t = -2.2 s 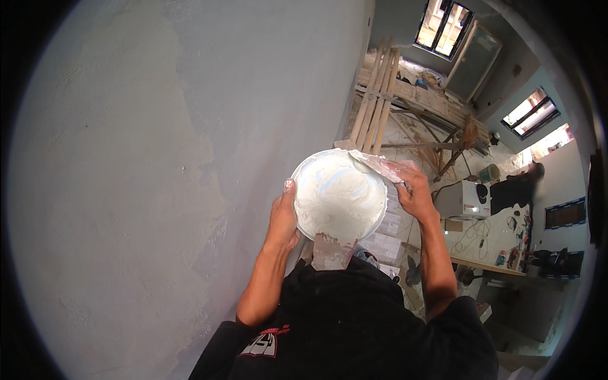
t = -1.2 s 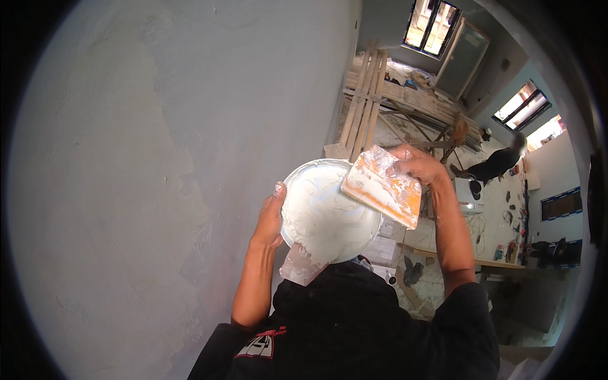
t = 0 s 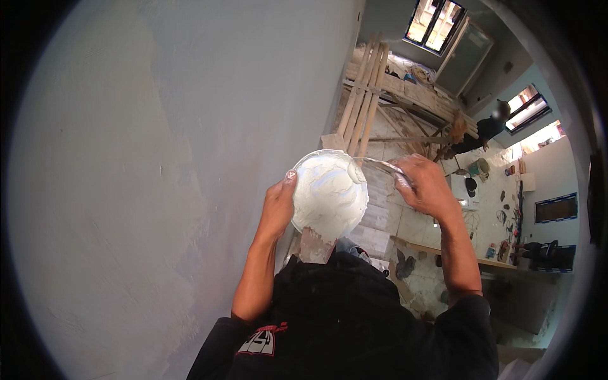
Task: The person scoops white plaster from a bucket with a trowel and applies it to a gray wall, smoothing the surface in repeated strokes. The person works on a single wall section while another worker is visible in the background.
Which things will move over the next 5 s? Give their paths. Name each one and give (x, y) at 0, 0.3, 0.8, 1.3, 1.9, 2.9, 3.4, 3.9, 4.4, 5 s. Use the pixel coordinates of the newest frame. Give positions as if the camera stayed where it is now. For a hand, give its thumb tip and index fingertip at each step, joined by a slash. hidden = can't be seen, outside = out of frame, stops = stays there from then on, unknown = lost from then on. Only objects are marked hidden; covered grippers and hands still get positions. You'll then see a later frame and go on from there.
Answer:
small bucket of white plaster: (329, 194) (328, 196) (321, 192) (318, 192) (328, 217) (323, 212) (325, 210) (322, 206) (323, 197) (308, 206)
orange plaster-covered trowel: (382, 168) (369, 170) (368, 199) (357, 201) (353, 99) hidden hidden hidden hidden hidden
left hand: (291, 174)/(306, 180) (296, 174)/(306, 183) (291, 177)/(300, 187) (292, 180)/(299, 193) (293, 213)/(306, 214) (286, 207)/(298, 208) (288, 204)/(300, 206) (288, 202)/(289, 197) (292, 196)/(287, 189) (274, 201)/(287, 199)
right hand: (402, 181)/(396, 167) (388, 182)/(380, 167) (376, 198)/(377, 192) (366, 191)/(360, 187) (388, 120)/(372, 88) unknown

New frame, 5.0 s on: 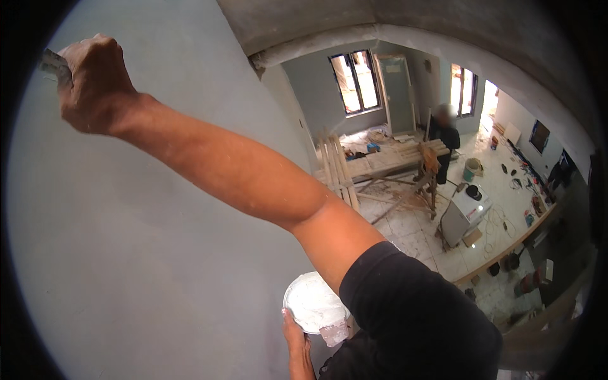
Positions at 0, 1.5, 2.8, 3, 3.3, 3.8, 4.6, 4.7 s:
orange plaster-covered trowel: (57, 66) (153, 1) (160, 18) (155, 20) (158, 18) (159, 11) stops
right hand: (73, 66)/(78, 76) (160, 20)/(149, 41) (168, 12)/(144, 31) (172, 12)/(147, 31) (171, 12)/(148, 32) (167, 12)/(150, 32) (169, 14)/(156, 37) (170, 14)/(158, 36)

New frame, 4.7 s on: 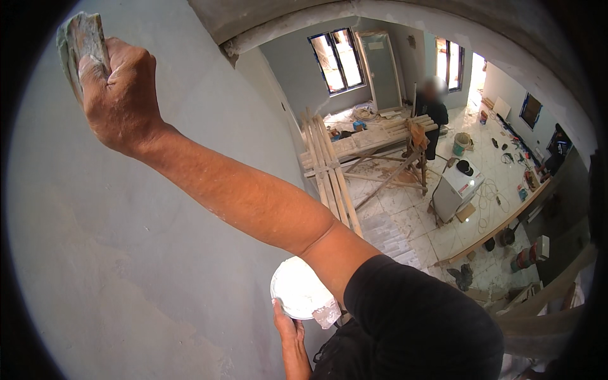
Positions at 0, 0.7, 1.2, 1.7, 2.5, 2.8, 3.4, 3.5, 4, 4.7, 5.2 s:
small bucket of white plaster: (301, 288) (300, 288) (301, 288) (307, 286) (309, 278) stops
orange plaster-covered trowel: (83, 50) (79, 47) (78, 45) (94, 60) (85, 35) (73, 56) (81, 41) hidden (109, 52) (56, 92) (121, 85)
left hand: (274, 300)/(284, 294) (273, 300)/(283, 293) (274, 300)/(284, 293) (277, 301)/(287, 294) (286, 291)/(285, 284) (286, 290)/(286, 284) (286, 289)/(289, 283) (284, 290)/(288, 284) (284, 288)/(290, 283) (284, 290)/(293, 285) (286, 292)/(297, 287)
right hand: (92, 53)/(88, 76) (92, 53)/(92, 80) (93, 53)/(96, 81) (90, 59)/(97, 76) (92, 36)/(94, 27) (88, 68)/(80, 58) (77, 37)/(84, 43) (43, 84)/(50, 90) (108, 34)/(114, 38) (73, 95)/(59, 90) (120, 79)/(128, 77)

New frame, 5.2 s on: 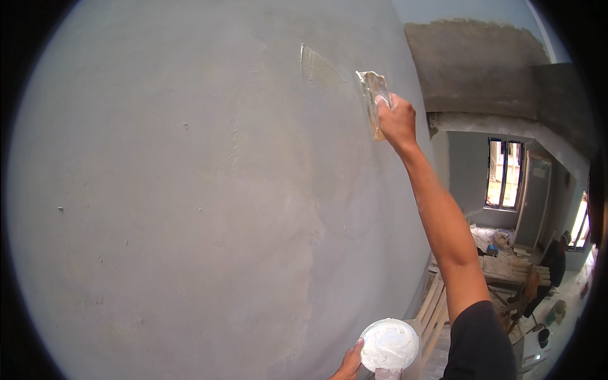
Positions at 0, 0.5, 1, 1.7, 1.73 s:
orange plaster-covered trowel: (374, 103) (334, 110) (386, 124) (348, 71) (363, 81)
right hand: (378, 98)/(381, 100) (348, 128)/(340, 113) (386, 130)/(386, 129) (351, 64)/(350, 76) (370, 74)/(369, 81)

